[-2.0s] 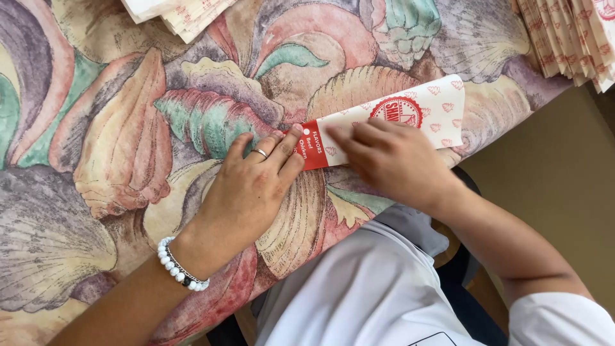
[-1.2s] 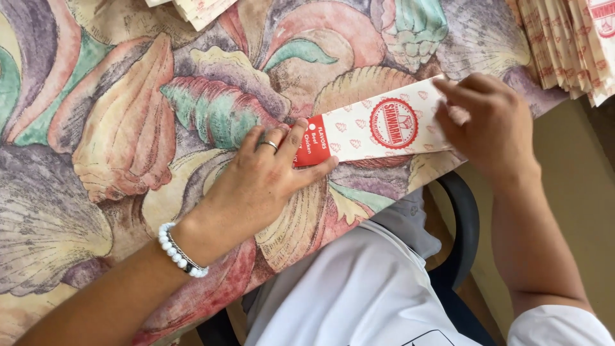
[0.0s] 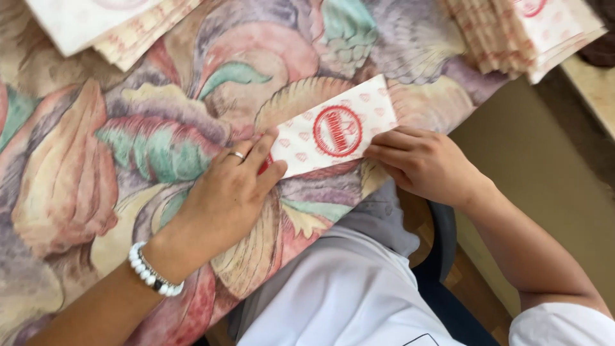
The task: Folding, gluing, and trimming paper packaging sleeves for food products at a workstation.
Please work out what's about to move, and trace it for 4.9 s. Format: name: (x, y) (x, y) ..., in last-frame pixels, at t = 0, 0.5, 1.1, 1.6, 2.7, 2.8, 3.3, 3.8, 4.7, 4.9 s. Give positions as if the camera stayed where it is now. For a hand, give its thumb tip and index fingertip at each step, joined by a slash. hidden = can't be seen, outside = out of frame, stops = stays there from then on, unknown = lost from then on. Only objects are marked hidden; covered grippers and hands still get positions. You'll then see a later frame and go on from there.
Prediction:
folded red and white paper sleeve: (317, 139) (309, 143) (317, 136) (315, 135) (313, 147) (314, 150) (366, 116) outside outside outside
left hand: (260, 180)/(278, 164) (247, 185)/(307, 167) (257, 177)/(304, 164) (233, 191)/(258, 170) (254, 169)/(256, 141) (259, 162)/(257, 148) (309, 87)/(306, 96) outside outside outside
right hand: (378, 159)/(365, 153) (317, 126)/(294, 121) (361, 158)/(356, 150) (375, 161)/(360, 155) (361, 95)/(364, 76) (367, 91)/(378, 83) (461, 71)/(461, 74) outside (111, 8)/(126, 17) (98, 4)/(106, 5)

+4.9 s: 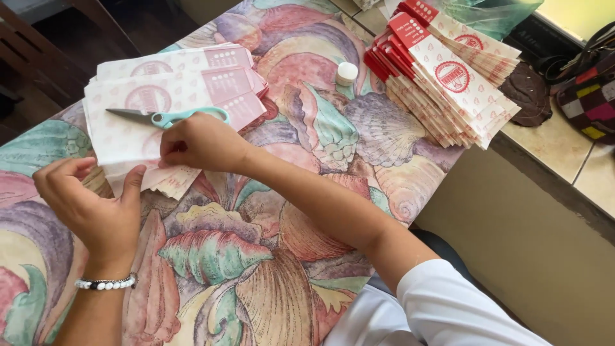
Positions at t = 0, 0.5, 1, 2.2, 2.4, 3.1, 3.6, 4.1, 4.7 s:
scissors with light blue handles: (171, 118) (171, 118) (171, 118) (171, 118) (171, 118) (179, 120) (231, 82) (184, 117) (180, 121)
bunch of unfolded printed sleeve sheets: (171, 120) (170, 120) (172, 120) (171, 114) (170, 113) (169, 111) (157, 86) (151, 115) (325, 233)
left hand: (143, 159)/(89, 166) (141, 167)/(131, 171) (135, 164)/(110, 159) (147, 172)/(136, 164) (134, 166)/(132, 168) (140, 165)/(130, 163) (91, 125)/(88, 128) (86, 117)/(102, 113) (232, 212)/(271, 208)
right hand: (164, 161)/(169, 160) (155, 174)/(144, 160) (160, 152)/(164, 151) (163, 159)/(167, 156) (162, 159)/(167, 156) (190, 148)/(170, 113) (238, 110)/(220, 92) (185, 158)/(216, 138) (346, 276)/(329, 258)

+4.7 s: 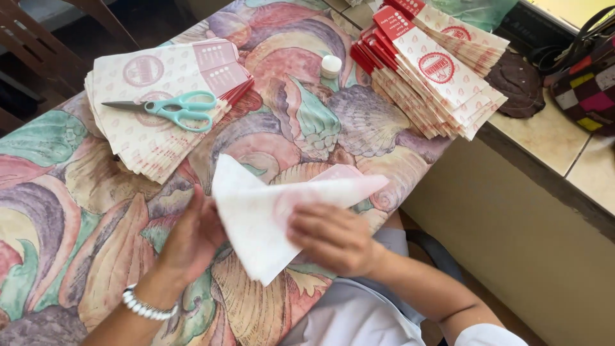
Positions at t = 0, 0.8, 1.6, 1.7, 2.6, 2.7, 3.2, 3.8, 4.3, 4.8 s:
bunch of unfolded printed sleeve sheets: (293, 213) (286, 209) (312, 184) (314, 204) (319, 181) (319, 180) (316, 181) stops
left hand: (199, 188)/(246, 191) (225, 205)/(234, 210) (250, 221)/(248, 217) (237, 227)/(250, 216) (292, 257)/(303, 227) (296, 272)/(299, 231) (295, 257)/(299, 223) (285, 230)/(291, 228) (275, 235)/(276, 219) (274, 217)/(276, 212)
right hand: (304, 250)/(290, 235) (358, 186)/(411, 122) (351, 170)/(368, 158) (354, 176)/(374, 154) (365, 176)/(379, 141) (366, 177)/(380, 141) (314, 238)/(310, 215) (306, 235)/(302, 225) (307, 228)/(310, 225) (296, 226)/(299, 217)

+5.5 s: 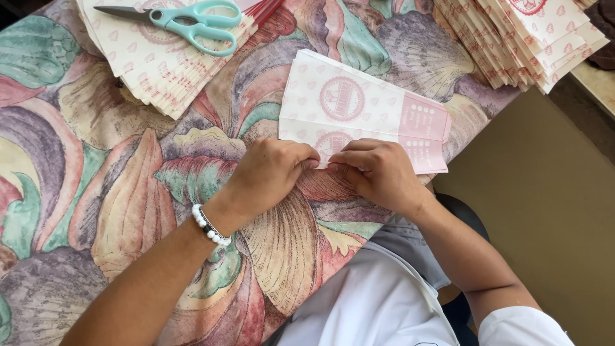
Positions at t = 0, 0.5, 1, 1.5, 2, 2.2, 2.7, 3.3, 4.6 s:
left hand: (314, 165)/(318, 164) (306, 154)/(312, 131) (284, 139)/(283, 130) (297, 156)/(299, 154) (299, 150)/(302, 152) (304, 158)/(302, 154) (296, 159)/(291, 161) (300, 156)/(293, 152) (299, 149)/(296, 155)

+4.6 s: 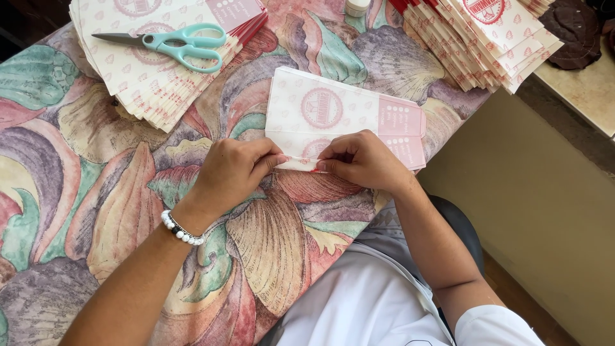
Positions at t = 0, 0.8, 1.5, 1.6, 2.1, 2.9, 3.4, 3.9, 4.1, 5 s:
bunch of unfolded printed sleeve sheets: (341, 130) (341, 130) (342, 129) (342, 129) (340, 130) (338, 147) (335, 98) (339, 102) (343, 105) (353, 94)
left hand: (282, 153)/(280, 159) (281, 148)/(282, 153) (284, 152)/(283, 160) (284, 155)/(280, 163) (229, 146)/(268, 182) (268, 168)/(268, 192) (276, 134)/(279, 134) (272, 147)/(263, 176) (281, 154)/(267, 190) (226, 146)/(233, 164)
right hand: (321, 166)/(320, 167) (322, 166)/(320, 166) (327, 169)/(325, 166) (323, 170)/(322, 168) (331, 181)/(318, 172) (392, 117)/(430, 63) (394, 100)/(424, 41) (403, 88)/(424, 50) (409, 93)/(432, 49) (404, 86)/(424, 51)

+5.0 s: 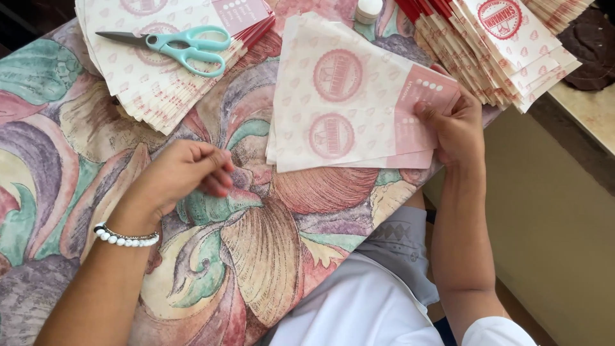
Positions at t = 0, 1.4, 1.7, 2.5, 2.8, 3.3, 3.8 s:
bunch of unfolded printed sleeve sheets: (357, 106) (358, 115) (365, 103) (350, 116) (351, 116) (354, 95) (356, 99)
left hand: (225, 153)/(231, 172) (277, 182)/(270, 198) (252, 157)/(257, 163) (292, 136)/(294, 133) (296, 145)/(297, 135) (282, 141)/(281, 156) (275, 147)/(276, 159)
right hand: (410, 103)/(433, 66) (414, 106)/(428, 73) (418, 105)/(430, 91) (412, 120)/(440, 71) (417, 121)/(448, 75) (413, 121)/(459, 75) (417, 125)/(468, 76)

